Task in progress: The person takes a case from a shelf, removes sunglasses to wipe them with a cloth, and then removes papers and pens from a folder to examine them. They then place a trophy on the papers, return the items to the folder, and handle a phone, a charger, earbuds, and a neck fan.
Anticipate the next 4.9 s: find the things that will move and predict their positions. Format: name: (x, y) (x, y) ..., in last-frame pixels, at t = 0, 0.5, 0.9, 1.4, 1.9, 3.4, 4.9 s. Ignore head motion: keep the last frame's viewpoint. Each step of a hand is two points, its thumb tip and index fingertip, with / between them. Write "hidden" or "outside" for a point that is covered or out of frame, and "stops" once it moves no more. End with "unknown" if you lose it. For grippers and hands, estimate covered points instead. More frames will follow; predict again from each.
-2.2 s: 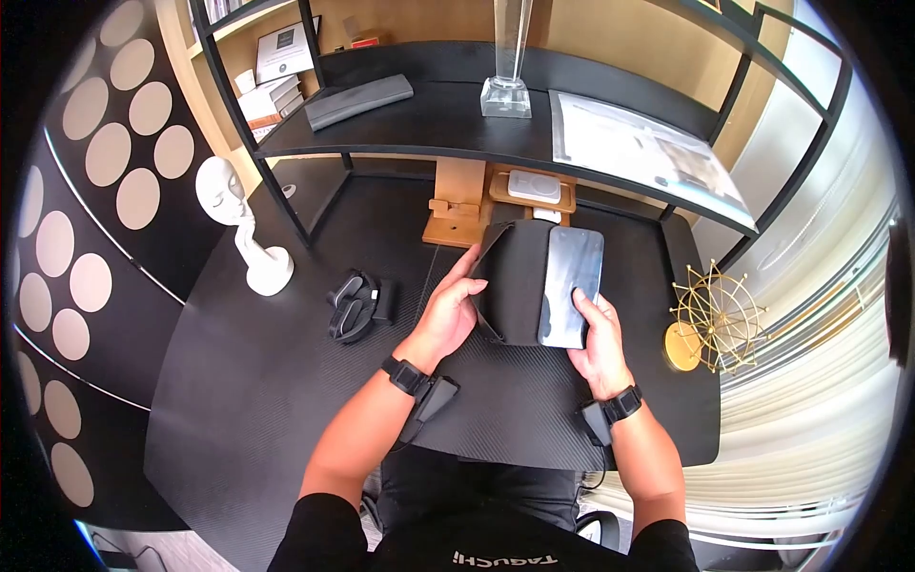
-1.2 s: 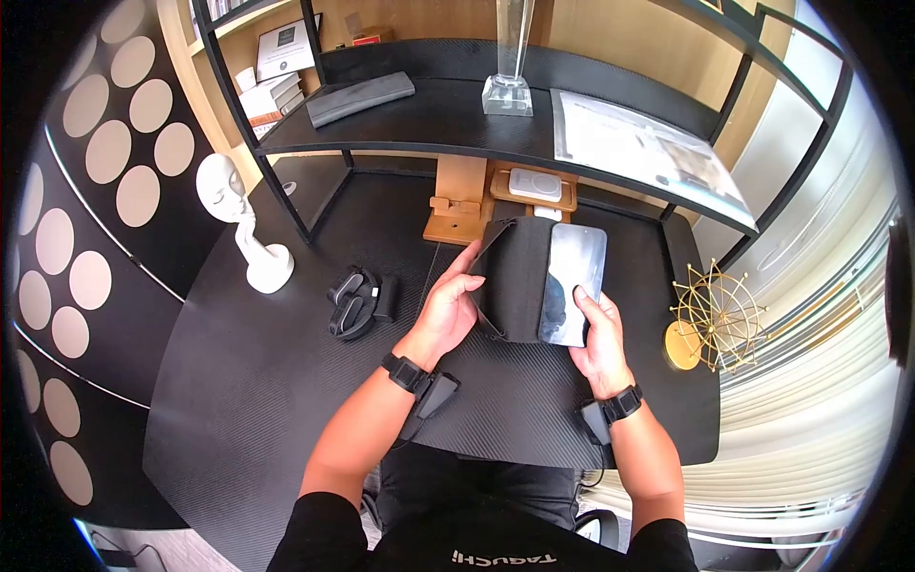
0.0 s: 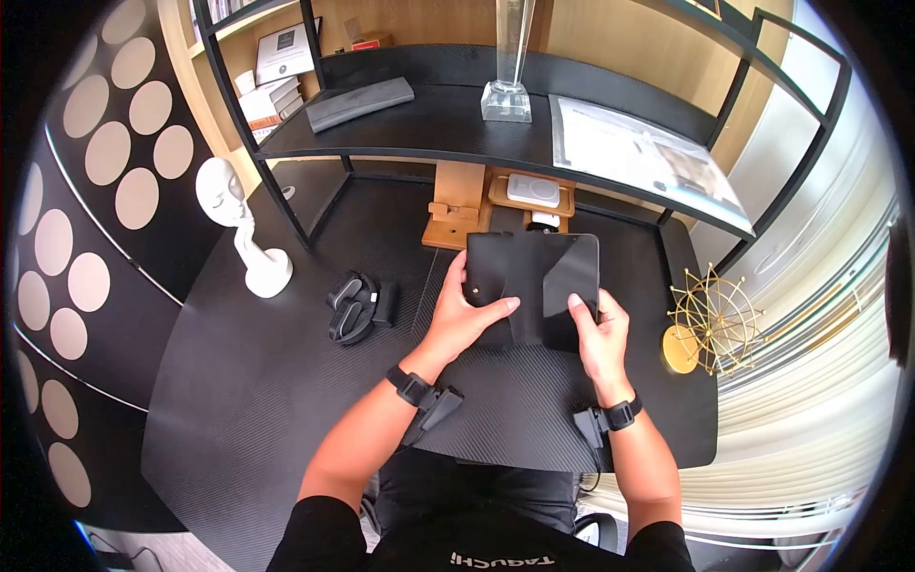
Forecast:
black leather phone pouch: (505, 287) (510, 296) (511, 298) (514, 301) (522, 303) (510, 297) (511, 302)
smartphone: (570, 287) (552, 296) (563, 297) (554, 297) (552, 292) hidden hidden
left hand: (512, 302)/(476, 250) (532, 326)/(495, 256) (529, 324)/(494, 253) (533, 323)/(498, 257) (520, 309)/(517, 275) (515, 306)/(503, 271) (513, 311)/(521, 277)
right hand: (572, 299)/(569, 301) (548, 311)/(556, 294) (556, 306)/(563, 293) (545, 310)/(551, 295) (546, 311)/(557, 279) (568, 301)/(553, 305) (601, 287)/(595, 285)

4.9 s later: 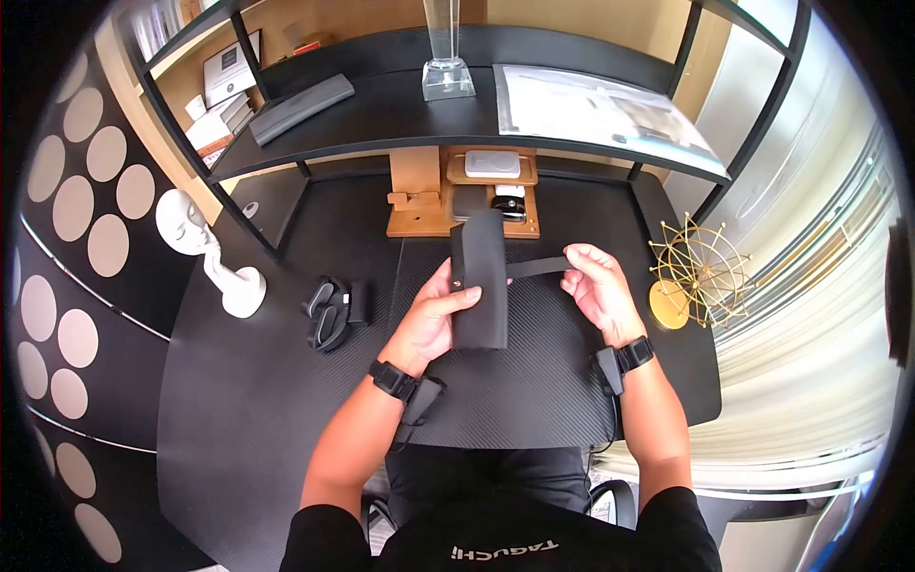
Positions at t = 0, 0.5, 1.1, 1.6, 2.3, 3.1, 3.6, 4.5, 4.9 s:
black leather phone pouch: (480, 282) (461, 279) (404, 271) (421, 268) (488, 305) (505, 338) (509, 330) (508, 293) (510, 289)
left hand: (482, 291)/(487, 255) (444, 267)/(484, 262) (409, 255)/(456, 238) (416, 251)/(454, 243) (496, 304)/(477, 269) (516, 346)/(517, 302) (516, 340)/(517, 292) (495, 302)/(493, 262) (493, 296)/(492, 261)
right hand: (573, 252)/(566, 251) (583, 251)/(575, 245) (561, 258)/(555, 255) (567, 254)/(560, 249) (551, 288)/(537, 271) (508, 320)/(497, 311) (508, 317)/(502, 306) (514, 305)/(509, 287) (527, 280)/(541, 244)

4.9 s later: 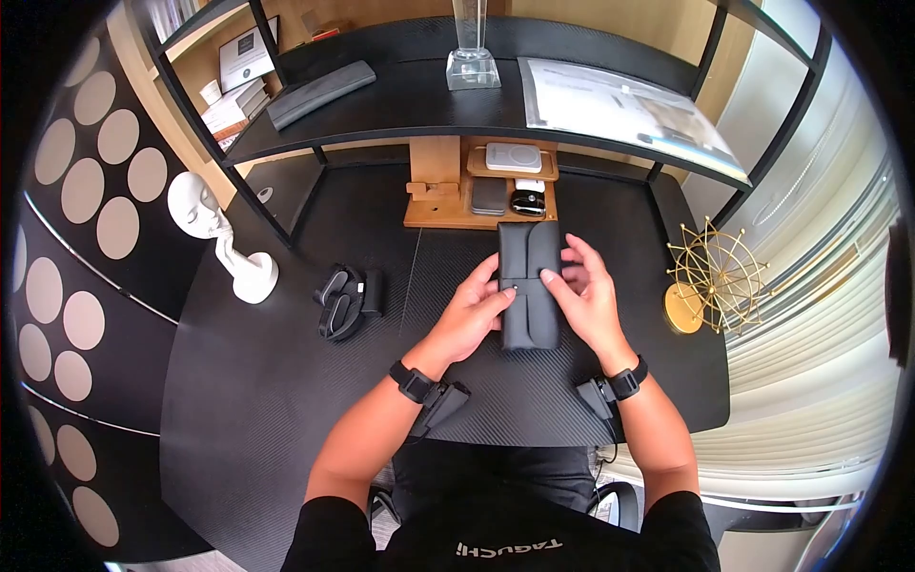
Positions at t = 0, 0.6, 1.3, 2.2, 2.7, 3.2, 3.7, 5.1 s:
black leather phone pouch: (529, 285) (530, 285) (527, 301) (529, 296) (537, 294) (519, 281) (447, 212) (436, 165)
left hand: (512, 291)/(511, 255) (508, 285)/(510, 257) (513, 307)/(522, 262) (525, 304)/(543, 298) (528, 311)/(536, 298) (515, 292)/(521, 278) (445, 212)/(446, 200) (428, 143)/(426, 133)
right hand: (547, 276)/(562, 241) (539, 282)/(546, 251) (561, 268)/(551, 246) (540, 282)/(552, 258) (540, 276)/(560, 257) (540, 277)/(545, 263) (528, 286)/(523, 286) (523, 291)/(519, 291)

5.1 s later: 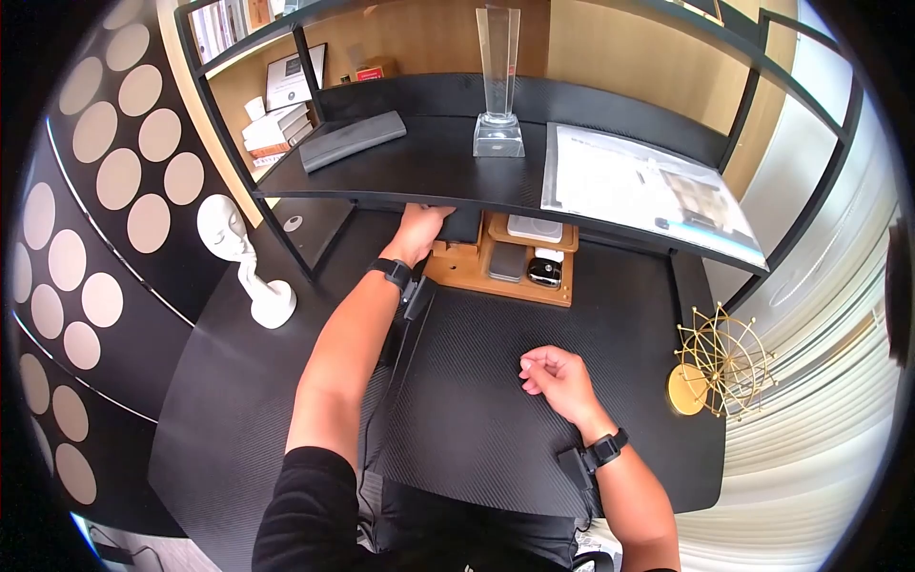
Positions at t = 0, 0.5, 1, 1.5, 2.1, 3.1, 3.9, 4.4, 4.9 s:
gold Ferris wheel ornament: (719, 365) (719, 365) (719, 365) (719, 365) (719, 365) (617, 347) (544, 339) stops
left hand: (453, 203)/(452, 192) (460, 195)/(451, 181) (483, 209)/(467, 193) (486, 238)/(450, 206) (490, 337)/(497, 332) (499, 350)/(508, 327) (502, 354)/(512, 331) unknown
right hand: (524, 363)/(521, 362) (524, 364)/(521, 362) (524, 364)/(520, 363) (526, 364)/(521, 364) (641, 336)/(639, 326) (650, 379)/(671, 341) (612, 331)/(591, 320) (610, 339)/(593, 321) (610, 339)/(594, 321)

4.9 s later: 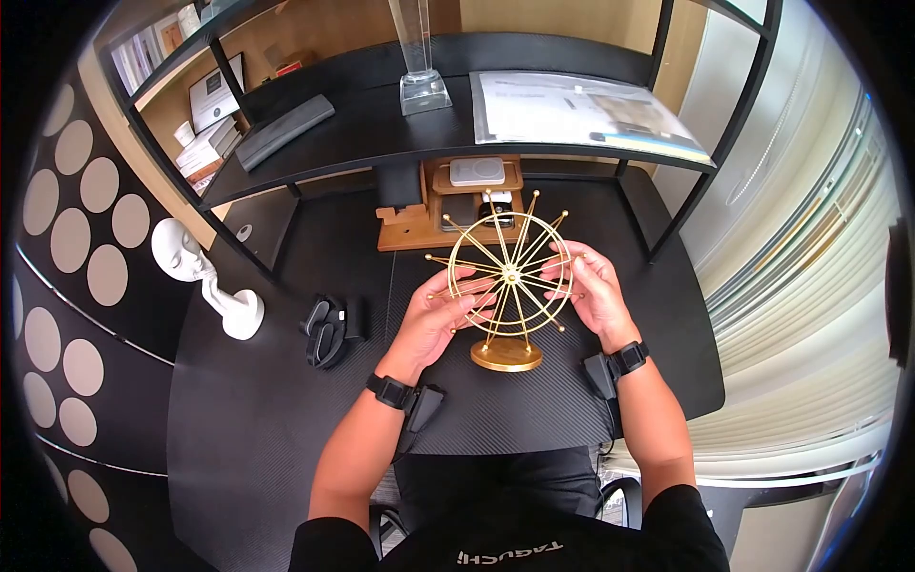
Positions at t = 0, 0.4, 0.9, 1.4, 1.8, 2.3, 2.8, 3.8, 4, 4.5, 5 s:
gold Ferris wheel ornament: (510, 277) (511, 302) (534, 308) (513, 286) (507, 277) (491, 269) (491, 266) (500, 263) (524, 276) (541, 293) (514, 294)
left hand: (470, 297)/(476, 270) (451, 294)/(492, 289) (487, 295)/(517, 300) (451, 292)/(497, 273) (473, 304)/(480, 262) (443, 283)/(454, 260) (442, 287)/(455, 255) (463, 302)/(460, 254) (488, 329)/(486, 272) (497, 315)/(499, 285) (457, 289)/(461, 273)
right hand: (574, 256)/(554, 244) (572, 273)/(531, 246) (555, 277)/(519, 250) (533, 280)/(551, 245) (534, 274)/(555, 236) (552, 259)/(561, 235) (554, 262)/(541, 243) (562, 262)/(552, 237) (569, 254)/(558, 235) (582, 251)/(570, 229) (551, 281)/(557, 236)

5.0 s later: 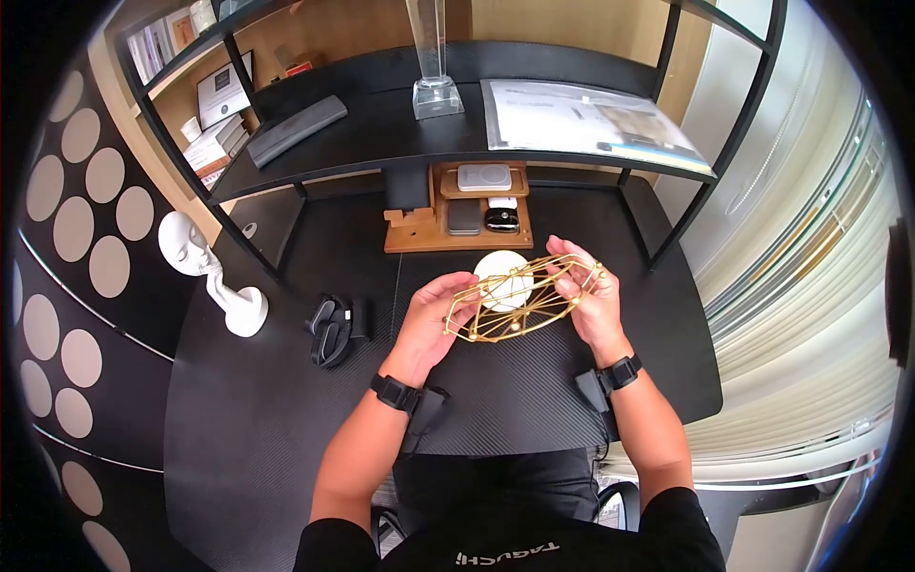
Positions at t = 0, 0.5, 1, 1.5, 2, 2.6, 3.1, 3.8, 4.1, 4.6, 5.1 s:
gold Ferris wheel ornament: (519, 297) (495, 304) (493, 302) (491, 296) (496, 287) (498, 281) (502, 272) (518, 267) stops
left hand: (463, 291)/(468, 275) (443, 284)/(449, 274) (440, 281)/(447, 274) (439, 278)/(448, 272) (432, 274)/(452, 269) (435, 273)/(452, 271) (439, 272)/(458, 268) (464, 285)/(474, 266) (462, 281)/(475, 269) (464, 287)/(472, 263) (469, 291)/(475, 265)
right hand: (557, 285)/(562, 241) (528, 315)/(537, 255) (527, 314)/(539, 253) (531, 307)/(542, 253) (535, 298)/(543, 256) (540, 287)/(545, 255) (545, 277)/(551, 252) (574, 255)/(560, 252) (587, 255)/(564, 246) (592, 250)/(564, 243) (598, 251)/(568, 244)

